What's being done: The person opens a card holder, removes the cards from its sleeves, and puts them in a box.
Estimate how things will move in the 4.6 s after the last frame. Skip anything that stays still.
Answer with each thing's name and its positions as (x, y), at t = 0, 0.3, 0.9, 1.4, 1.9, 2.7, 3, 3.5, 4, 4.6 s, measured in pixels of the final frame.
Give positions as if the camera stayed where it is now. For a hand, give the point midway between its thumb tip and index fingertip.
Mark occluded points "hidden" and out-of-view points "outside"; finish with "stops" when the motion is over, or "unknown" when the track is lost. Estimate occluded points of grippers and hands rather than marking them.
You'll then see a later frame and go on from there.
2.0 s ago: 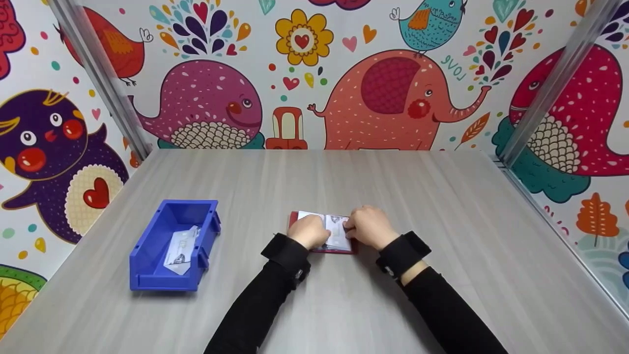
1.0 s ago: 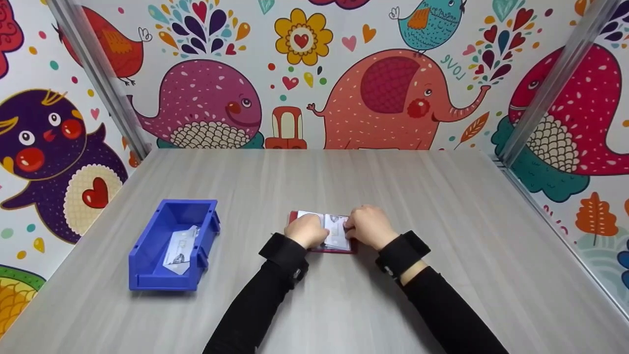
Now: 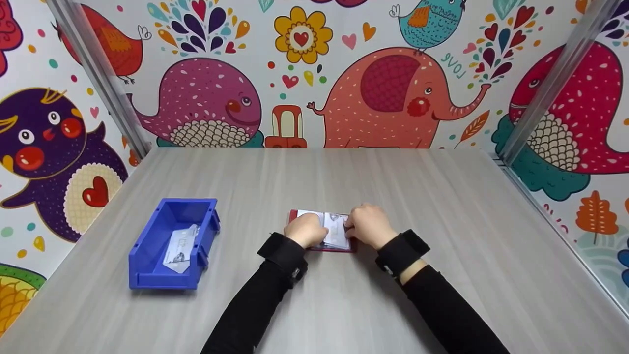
white printed card: (334, 230) (332, 229) (323, 228) (317, 226) (314, 224) (310, 220) (305, 217) (284, 208) (249, 207) (200, 209)
left hand: (321, 235) (320, 235) (309, 235) (303, 233) (298, 231) (292, 229) (285, 225) (262, 219) (231, 220) (184, 223)

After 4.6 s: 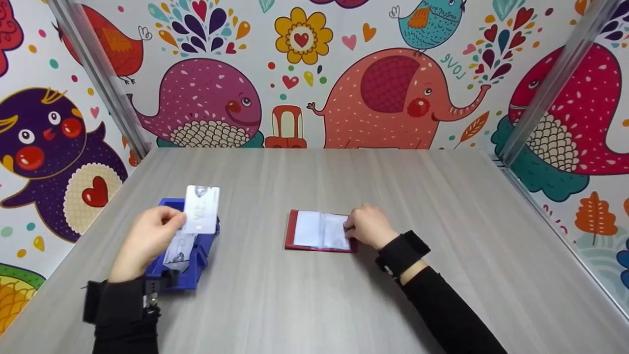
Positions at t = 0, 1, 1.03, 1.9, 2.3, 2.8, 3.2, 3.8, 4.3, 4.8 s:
white printed card: (200, 209) (177, 248) stops
left hand: (184, 223) (153, 237) (153, 236) (164, 219) (180, 216) (224, 212) (259, 212) (290, 223) (301, 233) (298, 243)

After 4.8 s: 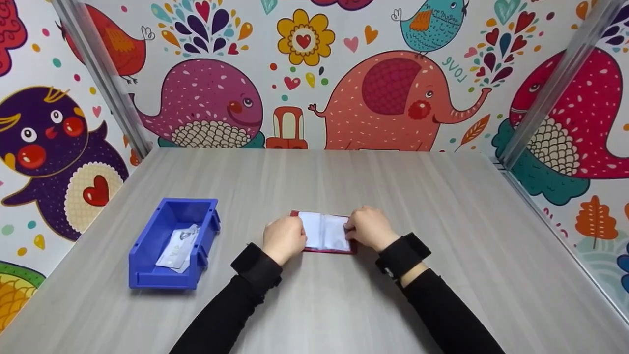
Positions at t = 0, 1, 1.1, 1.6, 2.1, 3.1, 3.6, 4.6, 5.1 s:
left hand: (298, 243) (299, 244) (298, 245) (298, 245) (298, 245) (298, 245) (299, 245) (298, 245) (307, 234)

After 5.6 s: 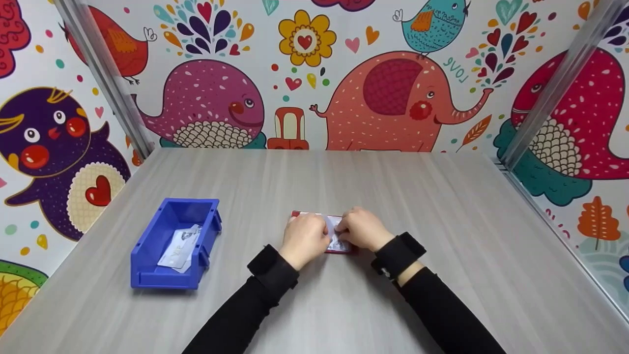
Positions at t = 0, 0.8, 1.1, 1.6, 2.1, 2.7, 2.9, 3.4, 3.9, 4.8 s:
left hand: (325, 240) (318, 243) (317, 242) (316, 239) (316, 233) (294, 236) (292, 240) (291, 243) (292, 243) (314, 233)

